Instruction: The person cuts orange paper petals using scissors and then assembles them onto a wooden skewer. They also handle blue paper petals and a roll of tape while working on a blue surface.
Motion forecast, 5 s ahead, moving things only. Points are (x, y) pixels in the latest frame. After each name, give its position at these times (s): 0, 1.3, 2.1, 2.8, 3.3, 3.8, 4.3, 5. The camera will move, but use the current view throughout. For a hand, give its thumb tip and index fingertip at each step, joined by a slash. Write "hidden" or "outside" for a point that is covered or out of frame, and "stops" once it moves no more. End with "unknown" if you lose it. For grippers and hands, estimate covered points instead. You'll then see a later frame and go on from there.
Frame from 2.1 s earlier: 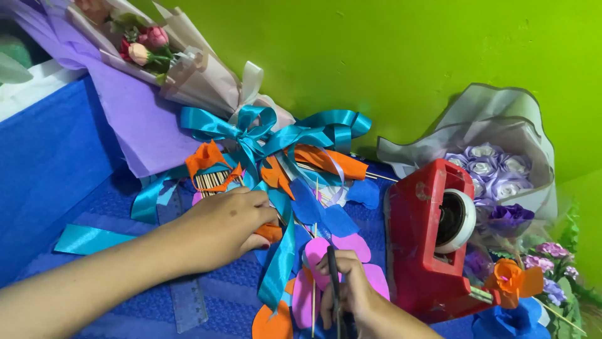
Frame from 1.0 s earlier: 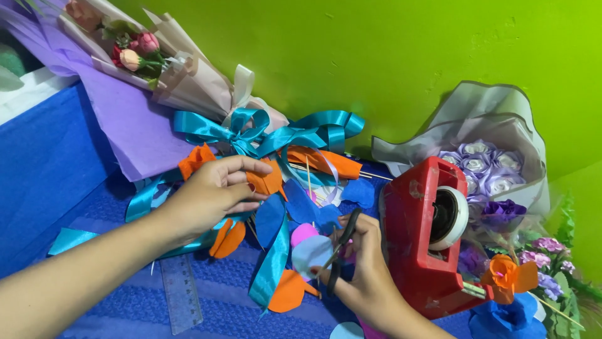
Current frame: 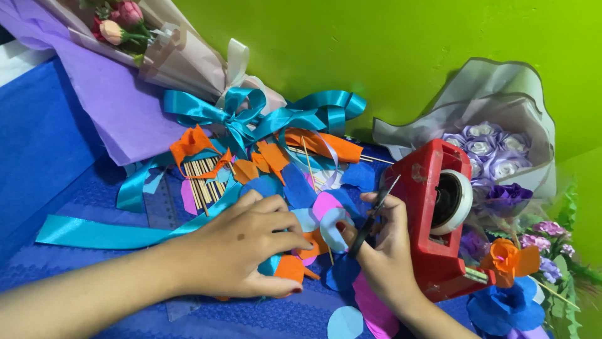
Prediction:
black-handled scissors: (373, 218) (353, 232) (356, 225) (356, 226) (355, 225) (352, 224) (364, 217) (353, 231)
orange paper petal: (290, 270) (303, 243) (321, 232) (322, 233) (317, 236) (317, 233) (313, 231) (307, 236)
orange paper petal: hidden hidden hidden hidden hidden hidden (285, 202) (266, 192)
left hand: (298, 292)/(309, 250) (305, 238)/(306, 235) (312, 254)/(321, 238) (308, 255)/(317, 243) (310, 252)/(318, 245) (308, 248)/(319, 241) (280, 198)/(284, 190) (299, 242)/(319, 212)
right hand: (343, 226)/(367, 199) (321, 256)/(326, 240) (326, 244)/(324, 234) (323, 247)/(322, 242) (327, 246)/(322, 231) (322, 244)/(321, 229) (336, 233)/(336, 221) (322, 250)/(327, 233)

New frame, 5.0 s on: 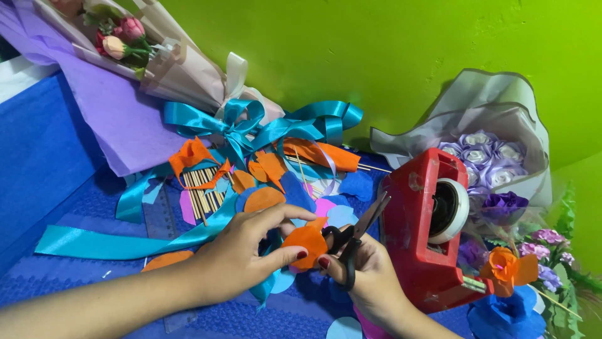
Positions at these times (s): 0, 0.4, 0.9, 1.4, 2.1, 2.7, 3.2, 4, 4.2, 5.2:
left hand: (297, 250)/(317, 221) (299, 252)/(287, 237) (310, 272)/(311, 251) (304, 254)/(311, 244) (308, 257)/(315, 252) (313, 265)/(313, 256) (309, 259)/(311, 260) (305, 254)/(310, 255) (305, 255)/(311, 254) (312, 264)/(313, 257)

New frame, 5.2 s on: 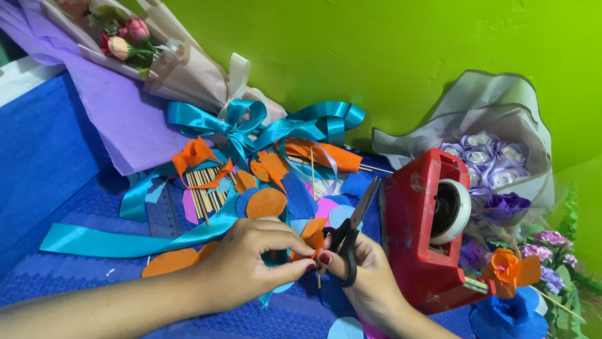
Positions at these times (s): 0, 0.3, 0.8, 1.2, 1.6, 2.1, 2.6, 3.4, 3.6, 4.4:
right hand: (322, 252)/(323, 246) (324, 251)/(324, 249) (323, 253)/(323, 246) (322, 254)/(321, 245) (323, 254)/(320, 249) (323, 251)/(321, 256) (320, 258)/(320, 251) (321, 259)/(322, 262) (319, 259)/(321, 260) (319, 258)/(320, 256)

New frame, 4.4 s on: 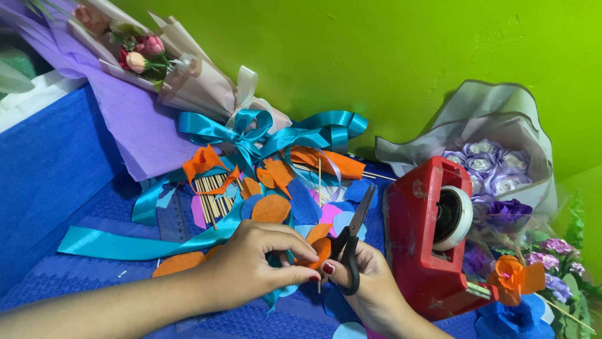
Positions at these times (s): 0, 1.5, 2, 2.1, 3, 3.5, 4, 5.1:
black-handled scissors: (350, 240) (349, 240) (354, 238) (355, 239) (355, 242) (350, 239) (344, 235) (391, 217)
orange paper petal: (318, 251) (318, 253) (322, 251) (322, 251) (321, 254) (321, 248) (321, 238) (281, 182)
left hand: (317, 277)/(319, 263) (318, 271)/(314, 267) (315, 270)/(318, 262) (315, 266)/(318, 262) (321, 276)/(319, 261) (319, 264)/(318, 257) (315, 255)/(315, 251) (269, 181)/(267, 176)
right hand: (324, 262)/(325, 260) (323, 266)/(325, 267) (325, 263)/(327, 271) (326, 265)/(326, 270) (327, 265)/(323, 260) (324, 262)/(324, 259) (323, 257)/(317, 243) (369, 206)/(375, 205)

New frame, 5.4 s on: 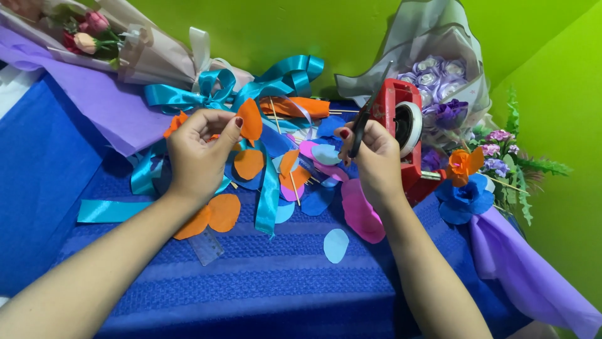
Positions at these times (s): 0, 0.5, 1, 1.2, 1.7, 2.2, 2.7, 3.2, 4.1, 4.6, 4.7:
black-handled scissors: (363, 118) (309, 125) (316, 109) (311, 126) (309, 120) (306, 111) stops
blue utility knife: hidden hidden hidden hidden (297, 120) (320, 149) (334, 109) (323, 120) (328, 134) stops
orange paper petal: (250, 121) (251, 133) (258, 141) (259, 142) (259, 137) (262, 138) (277, 169) (277, 168) stops
wooden skewer: (276, 116) (276, 116) (276, 116) (276, 116) (296, 136) (275, 162) stops
blue paper petal: (276, 143) (276, 143) (276, 143) (276, 143) (285, 129) (286, 131) (267, 145) (266, 140) stops
left hand: (239, 120)/(235, 117) (250, 136)/(246, 130) (253, 144)/(250, 137) (255, 146)/(253, 139) (251, 143)/(248, 137) (255, 149)/(256, 122) (272, 178)/(284, 159) (268, 175)/(282, 161) stops
right hand: (340, 128)/(343, 128) (321, 147)/(331, 132) (334, 148)/(342, 137) (338, 138)/(345, 142) (322, 148)/(317, 132) (346, 176)/(339, 145) (346, 145)/(349, 117) (325, 132)/(312, 156) (326, 144)/(328, 123) (330, 145)/(333, 129) (330, 146)/(332, 129)

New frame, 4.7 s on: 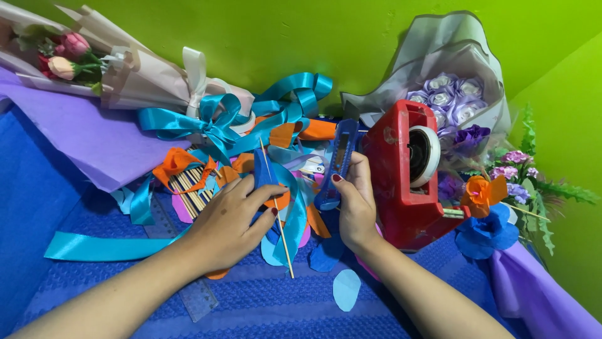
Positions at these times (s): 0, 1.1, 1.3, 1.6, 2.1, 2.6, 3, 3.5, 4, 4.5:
blue utility knife: (340, 163) (322, 155) (305, 162) (303, 162) (317, 147) (327, 158) (335, 164) (546, 152) (468, 283) (454, 256)
orange paper petal: (277, 200) (278, 198) (277, 200) (276, 200) (278, 199) (278, 199) (277, 199) (276, 198) (274, 197) (256, 185)
blue paper petal: (263, 169) (263, 169) (262, 170) (261, 169) (261, 169) (262, 169) (262, 167) (262, 168) (259, 166) (238, 153)
left hand: (271, 209)/(281, 192) (271, 208)/(281, 191) (272, 207)/(282, 192) (272, 208)/(281, 190) (272, 208)/(283, 190) (274, 209)/(283, 191) (273, 210)/(281, 190) (273, 212)/(281, 191) (267, 202)/(281, 183) (239, 181)/(254, 167)
right hand: (338, 178)/(340, 159) (322, 188)/(322, 145) (315, 187)/(309, 146) (313, 193)/(304, 150) (326, 178)/(322, 160) (339, 170)/(332, 170) (329, 175)/(325, 156) (527, 171)/(562, 122) (457, 234)/(459, 219) (307, 200)/(301, 192)

